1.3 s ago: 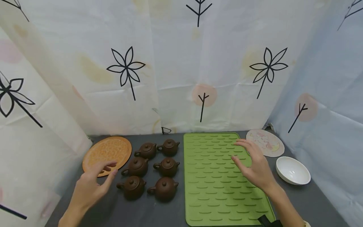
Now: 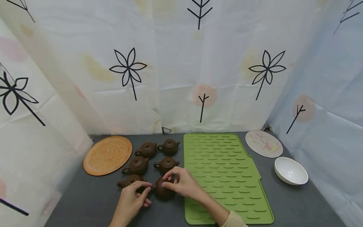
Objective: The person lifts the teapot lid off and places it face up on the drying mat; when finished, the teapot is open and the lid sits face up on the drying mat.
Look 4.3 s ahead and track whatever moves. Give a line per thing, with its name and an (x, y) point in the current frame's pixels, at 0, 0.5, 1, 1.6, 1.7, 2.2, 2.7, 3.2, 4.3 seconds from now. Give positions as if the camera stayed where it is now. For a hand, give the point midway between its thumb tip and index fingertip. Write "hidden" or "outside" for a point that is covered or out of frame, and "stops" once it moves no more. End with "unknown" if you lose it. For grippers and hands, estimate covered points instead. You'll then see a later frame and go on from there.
brown clay teapot lid: (162, 184) (163, 183) (188, 174) (206, 166) (206, 166) (202, 163) (196, 164) (195, 164) hidden
left hand: (151, 189) (151, 189) (151, 189) (151, 189) (151, 189) (151, 189) (151, 189) (151, 189) (157, 173)
right hand: (161, 184) (163, 182) (189, 175) (207, 164) (206, 163) (201, 163) (195, 162) (192, 162) (182, 157)

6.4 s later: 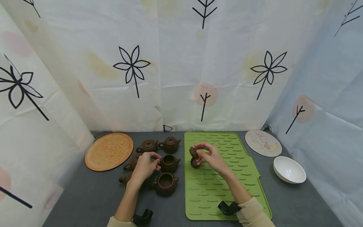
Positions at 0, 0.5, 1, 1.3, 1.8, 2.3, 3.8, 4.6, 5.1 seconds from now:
brown clay teapot lid: (193, 152) (209, 150) (213, 160) stops
brown clay teapot lid: (170, 141) (170, 141) (170, 141) (170, 141) (170, 141) (170, 141) (169, 141) (169, 140) (179, 136)
left hand: (159, 161) (159, 161) (160, 161) (160, 161) (160, 161) (160, 159) (161, 143) stops
right hand: (194, 149) (207, 149) (212, 159) (212, 161) (209, 161) (211, 159) (170, 139) (168, 139) (181, 135)

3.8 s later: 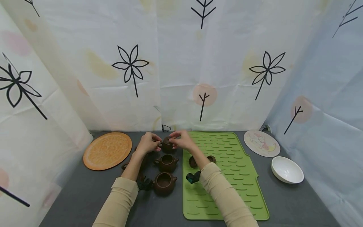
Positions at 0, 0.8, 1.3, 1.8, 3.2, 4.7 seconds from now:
brown clay teapot lid: (168, 141) (168, 139) (178, 135) (206, 139) (222, 155) (223, 162)
right hand: (168, 139) (167, 138) (179, 135) (206, 136) (220, 155) (222, 161)

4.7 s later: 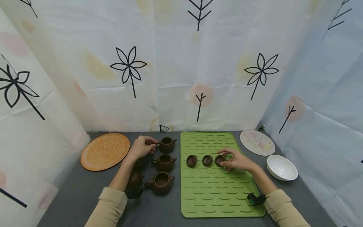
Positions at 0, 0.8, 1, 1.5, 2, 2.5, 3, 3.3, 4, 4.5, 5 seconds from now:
brown clay teapot lid: hidden (130, 176) (130, 176) (130, 176) (128, 176) (132, 174) (160, 161) (179, 150) (215, 142) (221, 147) (220, 149)
left hand: (155, 145) (136, 160) (130, 166) (121, 176) stops
right hand: (219, 160) (191, 155) (175, 159) (136, 173) (125, 177) (130, 174) (159, 161) (179, 149) (214, 142) (221, 145) (220, 146)

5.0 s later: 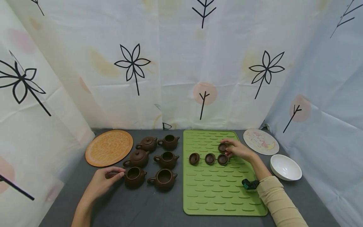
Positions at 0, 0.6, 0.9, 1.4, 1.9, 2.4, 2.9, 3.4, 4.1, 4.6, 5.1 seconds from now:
brown clay teapot lid: (138, 154) (138, 154) (138, 154) (138, 154) (138, 154) (138, 154) (136, 156) (136, 155) (162, 141) (195, 137) (206, 141)
left hand: (124, 174) (124, 174) (123, 172) (121, 163) (124, 161) stops
right hand: (223, 145) (224, 145) (226, 143) (214, 137) (182, 138) (152, 145) (135, 154) (133, 154) (162, 139) (193, 134) (204, 140)

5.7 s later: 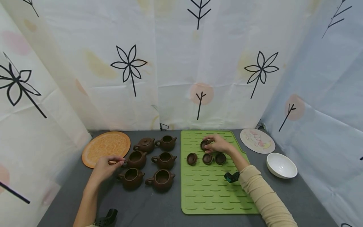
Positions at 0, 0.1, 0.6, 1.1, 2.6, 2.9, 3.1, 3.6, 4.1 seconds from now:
brown clay teapot lid: (145, 142) (145, 142) (145, 142) (145, 142) (143, 142) (143, 142) (144, 142) (147, 135) (174, 128)
left hand: (122, 163) (122, 163) (122, 163) (122, 161) (134, 146) stops
right hand: (203, 144) (203, 143) (201, 143) (205, 137) (143, 140) (143, 141) (142, 142) (145, 136) (174, 126)

